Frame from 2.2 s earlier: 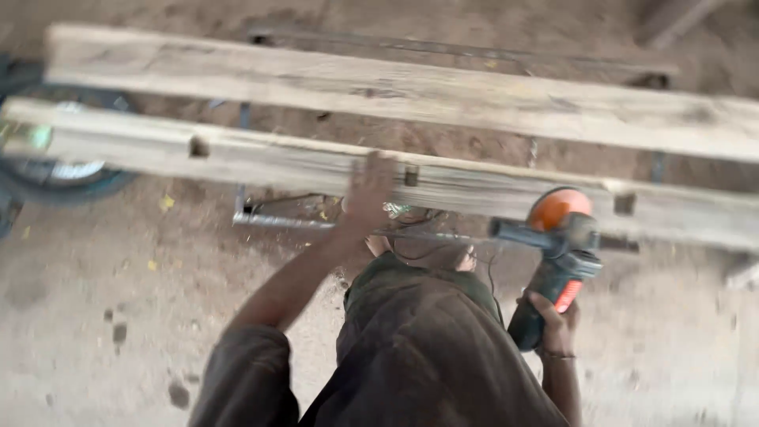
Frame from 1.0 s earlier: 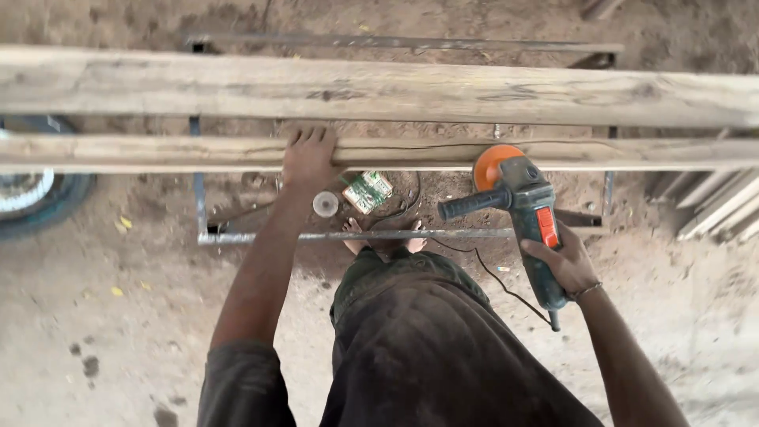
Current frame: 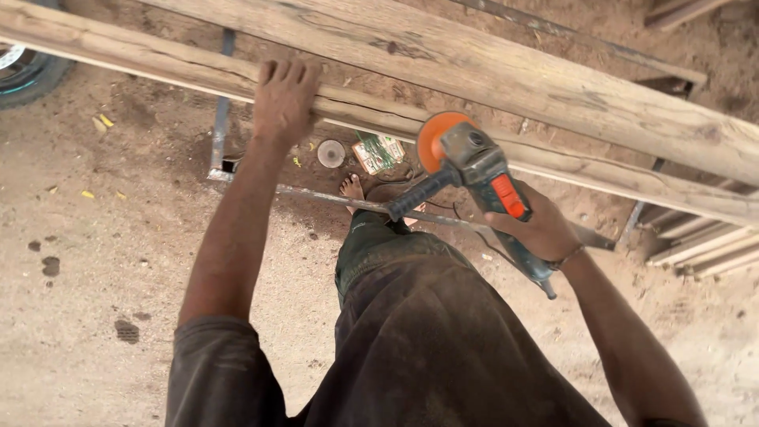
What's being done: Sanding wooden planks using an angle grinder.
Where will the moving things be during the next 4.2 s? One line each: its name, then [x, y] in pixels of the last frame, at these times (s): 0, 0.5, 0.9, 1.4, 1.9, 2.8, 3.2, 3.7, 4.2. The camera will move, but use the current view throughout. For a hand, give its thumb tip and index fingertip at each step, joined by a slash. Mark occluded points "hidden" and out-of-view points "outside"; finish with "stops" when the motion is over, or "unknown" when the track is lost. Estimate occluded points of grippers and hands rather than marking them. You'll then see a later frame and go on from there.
angle grinder with orange disc: [492, 187] [538, 208] [446, 168] [568, 214] [646, 241] [486, 172] [592, 212] [681, 246] [652, 219]
long wooden plank with mortise slots: [409, 126] [423, 126] [405, 123] [442, 127] [428, 123] [416, 112] [437, 126] [426, 137] [445, 123]
left hand: [317, 120]/[311, 66] [322, 118]/[316, 63] [318, 114]/[315, 68] [331, 115]/[320, 64] [279, 112]/[261, 69] [294, 94]/[295, 51] [300, 103]/[288, 59] [269, 122]/[246, 76] [298, 101]/[281, 39]
right hand: [487, 221]/[497, 193] [531, 231]/[540, 210] [444, 200]/[453, 168] [558, 240]/[570, 216] [637, 263]/[644, 243] [477, 203]/[488, 165] [580, 233]/[589, 203] [670, 265]/[674, 241] [638, 237]/[644, 221]

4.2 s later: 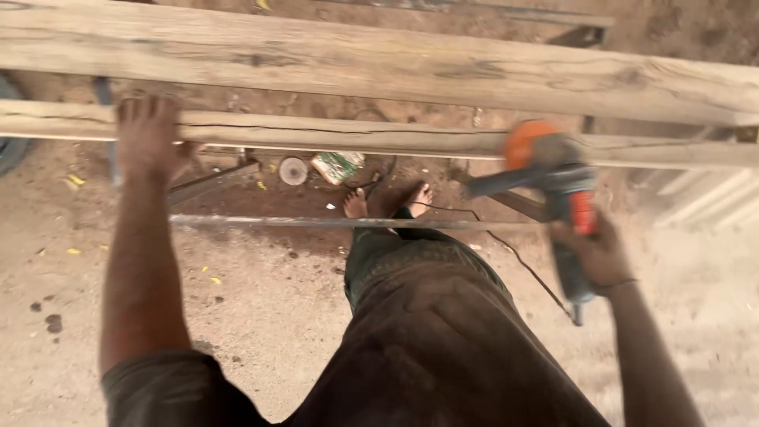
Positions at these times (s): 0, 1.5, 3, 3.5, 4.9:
angle grinder with orange disc: [566, 204] [607, 231] [627, 223] [755, 239] [641, 283]
long wooden plank with mortise slots: [362, 138] [370, 145] [351, 154] [347, 158] [437, 95]
left hand: [202, 149]/[167, 94] [291, 164]/[263, 123] [272, 162]/[232, 136] [264, 166]/[221, 137] [271, 105]/[239, 51]
right hand: [551, 226]/[563, 205] [591, 254]/[611, 229] [632, 249]/[648, 211] [740, 256]/[745, 241] [637, 287]/[620, 270]

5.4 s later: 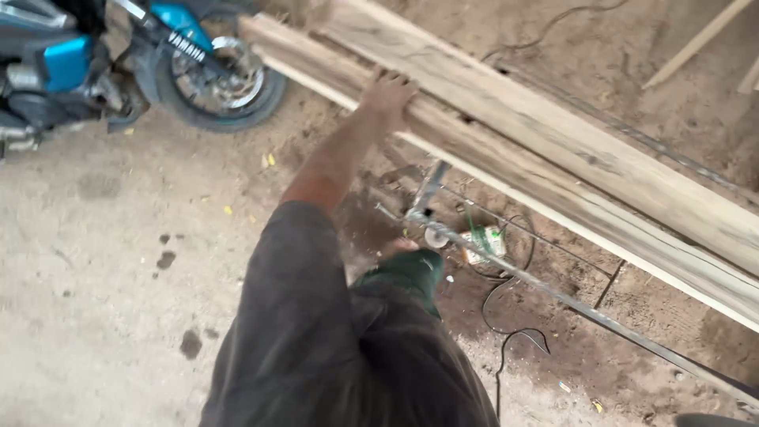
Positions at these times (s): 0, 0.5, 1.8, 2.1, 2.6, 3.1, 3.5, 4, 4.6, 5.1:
angle grinder with orange disc: hidden hidden [382, 157] [374, 150] [456, 208] [540, 271] [432, 177] [494, 240] [579, 310] [500, 227]
long wooden plank with mortise slots: [605, 225] [615, 251] [531, 217] [530, 218] [599, 231] [641, 262] [603, 251] [619, 250] [628, 273] [640, 296]
left hand: [405, 136]/[414, 89] [342, 83]/[340, 86] [293, 72]/[317, 87] [294, 70]/[320, 85] [312, 83]/[323, 98] [345, 91]/[344, 99] [364, 93]/[367, 107] [309, 77]/[310, 84] [323, 71]/[323, 80] [351, 82]/[348, 88]

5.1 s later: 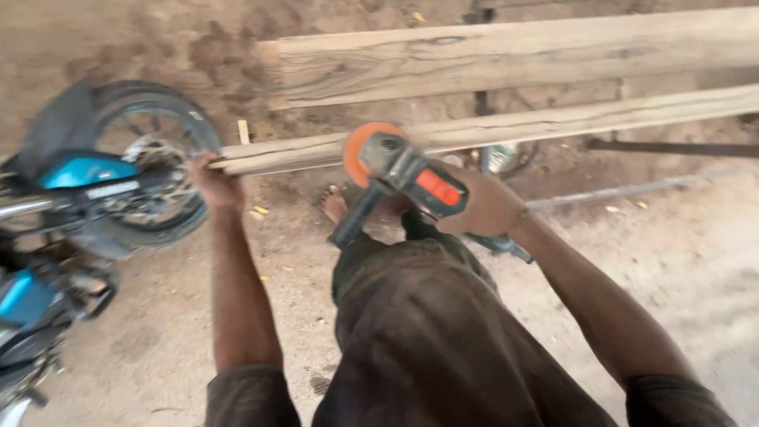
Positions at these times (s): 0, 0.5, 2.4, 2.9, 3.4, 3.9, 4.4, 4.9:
angle grinder with orange disc: [427, 186] [580, 186] [707, 258] [752, 222] [727, 235] [695, 228] [457, 218] [342, 253]
long wooden plank with mortise slots: [629, 114] [632, 117] hidden [646, 144] [700, 138] [722, 130] [620, 139] [620, 139]
left hand: [205, 154]/[209, 160] [171, 186]/[184, 187] unknown
right hand: [440, 225]/[431, 160] [570, 228]/[584, 183] [745, 280]/[697, 253] outside/[728, 214] [758, 272]/[704, 228] [727, 256]/[666, 231] [483, 221]/[484, 213] [367, 240]/[369, 228]

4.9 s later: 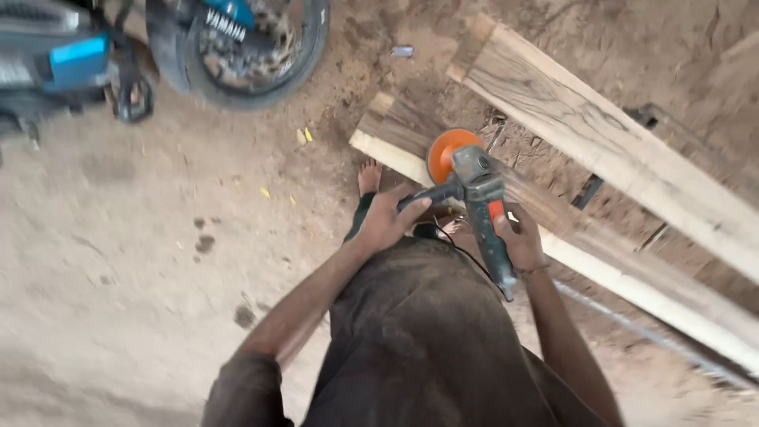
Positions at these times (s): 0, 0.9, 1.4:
angle grinder with orange disc: [484, 208] [441, 165] [451, 169]
left hand: [426, 202]/[421, 194] [400, 173]/[386, 167] [415, 167]/[398, 171]
right hand: [495, 214]/[494, 206] [456, 204]/[469, 157] [469, 199]/[478, 164]

